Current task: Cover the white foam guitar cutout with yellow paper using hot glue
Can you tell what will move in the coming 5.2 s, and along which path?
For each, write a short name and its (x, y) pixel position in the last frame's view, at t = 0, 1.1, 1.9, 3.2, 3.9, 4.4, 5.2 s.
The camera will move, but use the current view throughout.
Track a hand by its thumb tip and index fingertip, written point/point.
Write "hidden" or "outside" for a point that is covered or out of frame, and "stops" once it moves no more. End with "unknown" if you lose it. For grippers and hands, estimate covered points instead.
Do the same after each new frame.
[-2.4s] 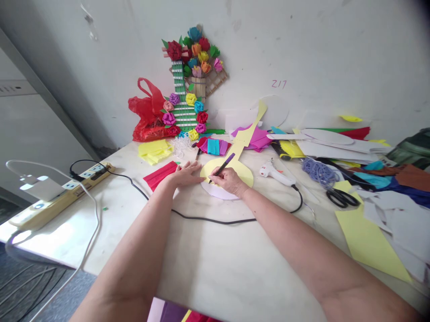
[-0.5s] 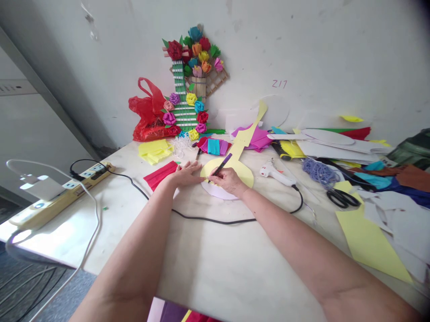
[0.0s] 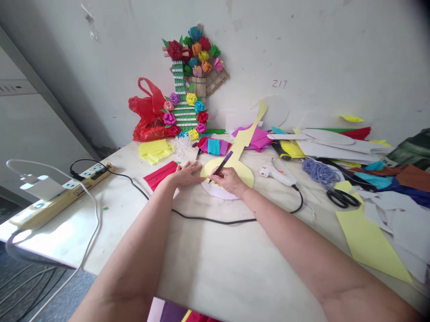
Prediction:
purple and black pen: (221, 166) (221, 167) (220, 168) (232, 167) stops
right hand: (208, 177)/(211, 179) (208, 178)/(210, 180) (209, 178)/(210, 181) (217, 177)/(220, 178) stops

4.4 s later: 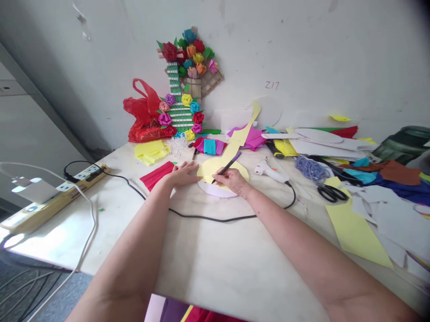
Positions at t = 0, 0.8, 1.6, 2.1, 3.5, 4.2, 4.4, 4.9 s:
purple and black pen: (227, 167) (226, 167) (226, 167) (225, 169) (224, 173) (233, 167) (235, 167) (239, 172)
right hand: (213, 177)/(216, 178) (212, 177)/(214, 179) (212, 178)/(214, 180) (212, 178)/(215, 180) (211, 181)/(212, 183) (218, 176)/(221, 177) (220, 177)/(222, 178) (223, 181)/(225, 181)

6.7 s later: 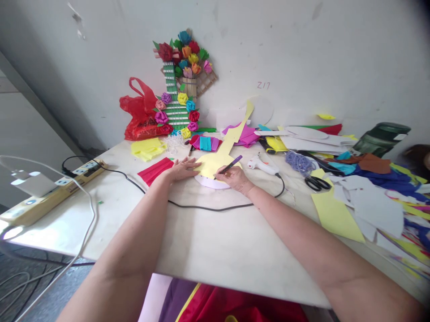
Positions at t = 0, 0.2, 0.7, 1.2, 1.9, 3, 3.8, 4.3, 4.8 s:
right hand: (215, 175)/(216, 177) (214, 177)/(215, 178) (213, 177)/(215, 179) (214, 177)/(215, 178) (214, 177)/(216, 179) (218, 173)/(219, 176) (223, 176)/(224, 177) stops

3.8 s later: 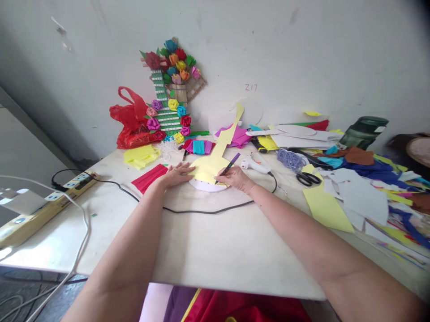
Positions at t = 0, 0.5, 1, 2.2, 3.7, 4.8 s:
yellow-covered foam guitar cutout: (216, 155) (216, 155) (216, 155) (210, 146) (199, 138) (200, 138)
purple and black pen: (228, 166) (228, 167) (228, 166) (245, 156) (239, 166) (238, 167)
left hand: (194, 176)/(195, 167) (194, 176)/(195, 168) (194, 177)/(195, 167) (193, 162)/(190, 158) (189, 160)/(188, 153) (189, 159)/(187, 151)
right hand: (216, 179)/(218, 179) (215, 179)/(217, 180) (215, 177)/(218, 179) (231, 155)/(229, 160) (221, 169)/(221, 169) (220, 170)/(220, 169)

